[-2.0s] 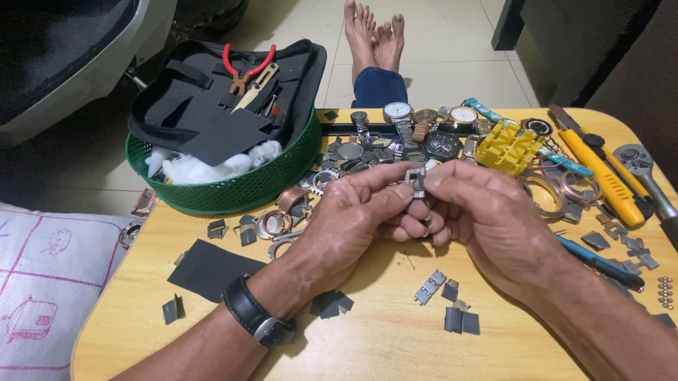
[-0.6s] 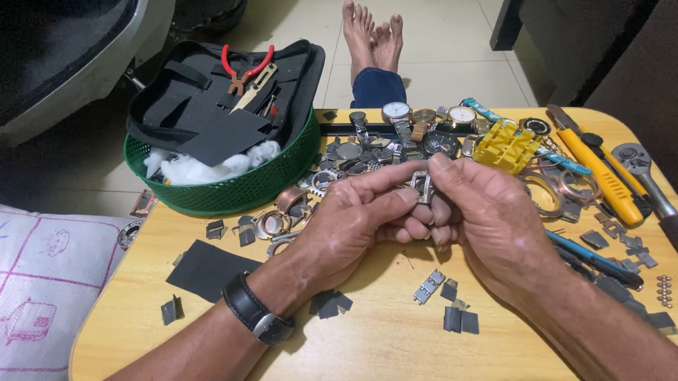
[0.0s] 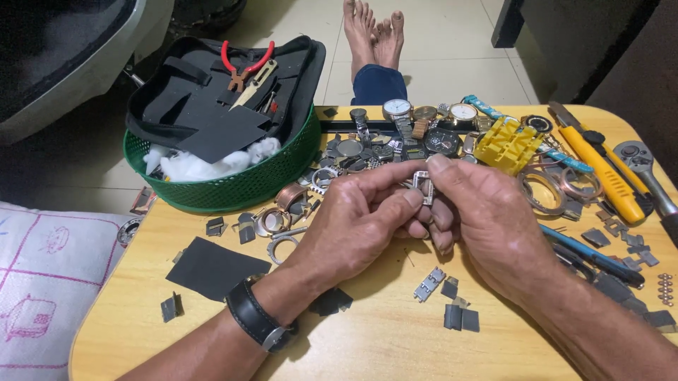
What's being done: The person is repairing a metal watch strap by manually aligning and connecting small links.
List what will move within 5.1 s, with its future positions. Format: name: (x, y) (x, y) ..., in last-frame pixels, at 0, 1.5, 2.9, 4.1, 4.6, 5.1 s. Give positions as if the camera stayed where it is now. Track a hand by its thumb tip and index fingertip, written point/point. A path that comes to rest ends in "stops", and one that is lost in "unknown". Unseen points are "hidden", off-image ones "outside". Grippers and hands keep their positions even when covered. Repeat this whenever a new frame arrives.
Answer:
silver metal folding watch clasp: (423, 187) (419, 191) (417, 191) (420, 195) (410, 184) (414, 195)
left hand: (415, 202)/(428, 164) (419, 209)/(426, 174) (418, 206)/(425, 174) (416, 201)/(419, 184) (394, 182)/(401, 176) (407, 197)/(413, 188)
right hand: (441, 164)/(428, 194) (429, 175)/(425, 202) (433, 171)/(419, 192) (434, 171)/(419, 195) (437, 179)/(423, 184) (430, 185)/(424, 188)

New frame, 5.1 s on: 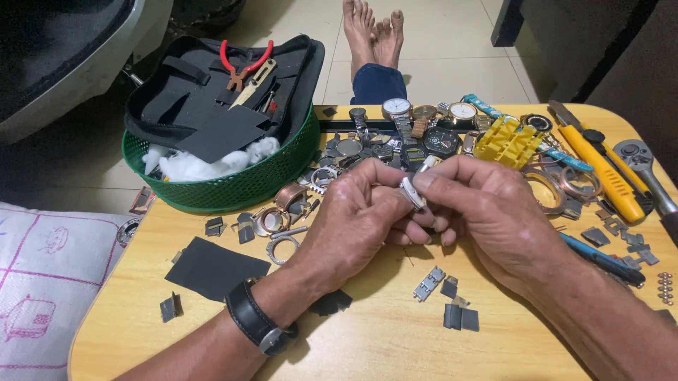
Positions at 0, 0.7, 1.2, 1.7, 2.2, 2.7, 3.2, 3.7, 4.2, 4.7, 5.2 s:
silver metal folding watch clasp: (413, 194) (409, 179) (415, 179) (414, 183) (413, 188) (414, 184) (420, 178) (411, 176) (423, 179) stops
left hand: (406, 196)/(412, 187) (394, 177)/(406, 182) (408, 189)/(413, 196) (400, 187)/(406, 193) (404, 189)/(413, 196) (401, 183)/(417, 195) (403, 192)/(412, 181) (383, 165)/(393, 170) (410, 198)/(419, 185) (422, 210)/(421, 198) (417, 216)/(412, 215)
right hand: (429, 184)/(423, 187) (430, 181)/(420, 179) (437, 175)/(429, 191) (439, 180)/(431, 179) (429, 180)/(420, 191) (433, 179)/(425, 190) (447, 167)/(435, 172) (443, 177)/(434, 173) (446, 168)/(433, 171) (438, 178)/(420, 173) (443, 167)/(433, 171)

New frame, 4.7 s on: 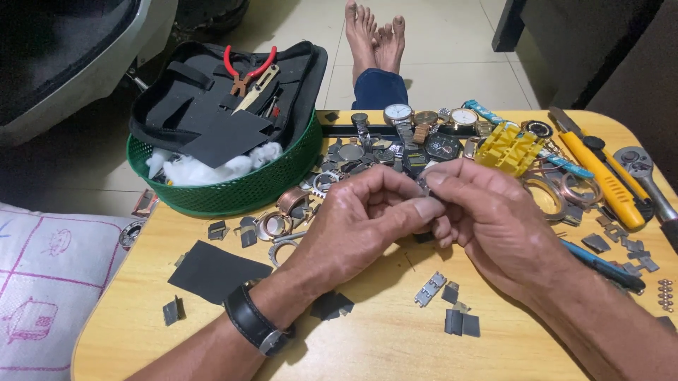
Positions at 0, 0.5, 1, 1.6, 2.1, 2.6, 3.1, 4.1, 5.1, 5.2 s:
silver metal folding watch clasp: (425, 187) (424, 184) (416, 188) (413, 189) (416, 194) (414, 193) (421, 196) (414, 192) (409, 199) (413, 203)
left hand: (424, 214)/(423, 202) (419, 221)/(414, 219) (412, 212)/(413, 188) (408, 208)/(412, 179) (411, 209)/(419, 183) (408, 210)/(415, 193) (417, 214)/(425, 203) (404, 201)/(415, 168) (394, 191)/(394, 165) (398, 191)/(400, 169)
right hand: (440, 183)/(422, 178) (445, 172)/(435, 176) (441, 180)/(428, 177) (437, 183)/(423, 180) (436, 180)/(429, 188) (433, 184)/(430, 198) (435, 184)/(427, 192) (434, 190)/(415, 183) (427, 199)/(412, 189) (429, 190)/(417, 192)

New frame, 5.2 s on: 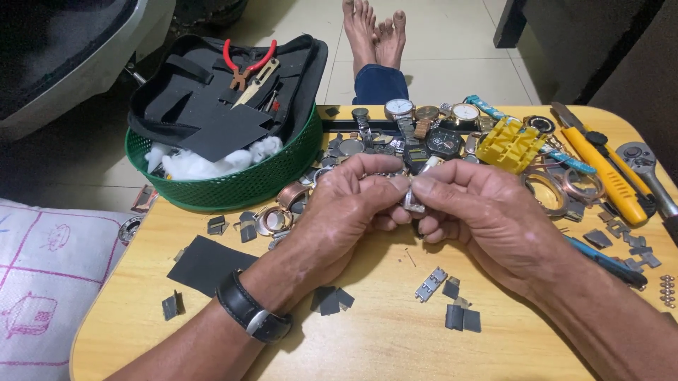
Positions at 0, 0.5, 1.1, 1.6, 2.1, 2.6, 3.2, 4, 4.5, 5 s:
left hand: (397, 186)/(399, 165) (396, 186)/(405, 176) (401, 196)/(413, 176) (403, 197)/(413, 179) (408, 208)/(421, 179) (414, 216)/(416, 174) (411, 212)/(410, 168) (418, 210)/(415, 208) (421, 220)/(414, 222) (422, 218)/(410, 223)
right hand: (429, 186)/(417, 188) (422, 205)/(413, 188) (431, 193)/(418, 184) (434, 181)/(422, 184) (433, 186)/(431, 179) (433, 187)/(426, 191) (434, 186)/(428, 192) (432, 182)/(420, 197) (429, 182)/(427, 202) (428, 187)/(417, 198)

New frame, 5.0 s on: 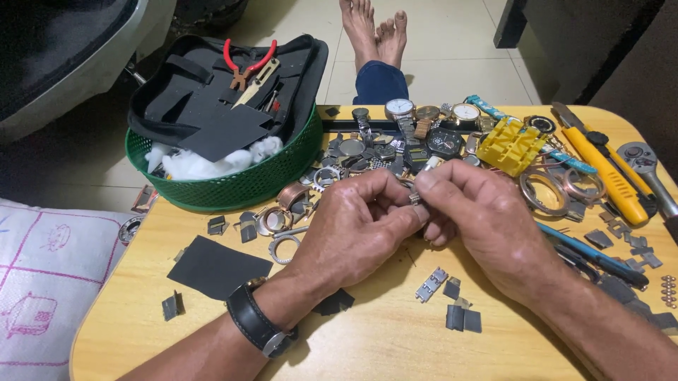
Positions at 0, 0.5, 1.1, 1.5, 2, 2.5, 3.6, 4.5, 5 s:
left hand: (422, 218)/(410, 223) (420, 215)/(409, 220) (424, 212)/(411, 222) (408, 212)/(405, 220) (413, 211)/(406, 222) (418, 212)/(408, 222) (407, 193)/(421, 175) (402, 204)/(409, 172) (398, 195)/(406, 169)
right hand: (428, 187)/(417, 198) (429, 190)/(416, 199) (440, 174)/(421, 193) (415, 201)/(404, 195) (427, 183)/(416, 194) (436, 178)/(417, 192) (418, 193)/(417, 201) (450, 174)/(429, 171) (424, 199)/(417, 172)

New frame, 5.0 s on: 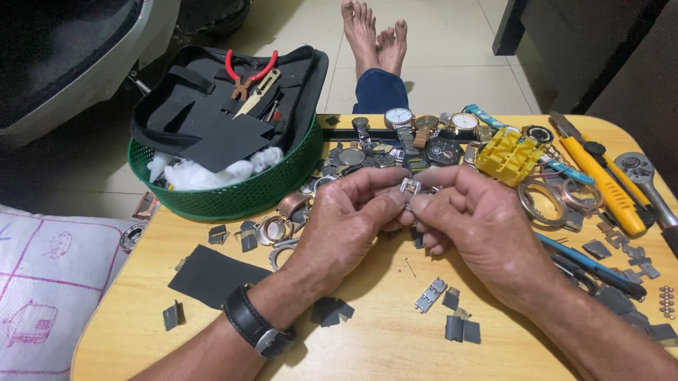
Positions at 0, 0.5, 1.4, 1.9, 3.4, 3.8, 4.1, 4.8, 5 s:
silver metal folding watch clasp: (410, 192) (416, 199) (415, 193) (425, 213) (414, 193) stops
left hand: (399, 201)/(407, 176) (404, 207)/(414, 181) (400, 196)/(407, 185) (414, 222)/(432, 169) (401, 208)/(407, 184) (398, 202)/(409, 186) (401, 205)/(412, 190) (402, 210)/(404, 178) (410, 218)/(409, 178)
right hand: (425, 205)/(418, 178) (435, 191)/(421, 198) (442, 188)/(435, 180) (441, 191)/(433, 197) (441, 192)/(439, 170) (436, 200)/(428, 181) (434, 202)/(436, 175) (432, 204)/(436, 181) (428, 207)/(431, 178)

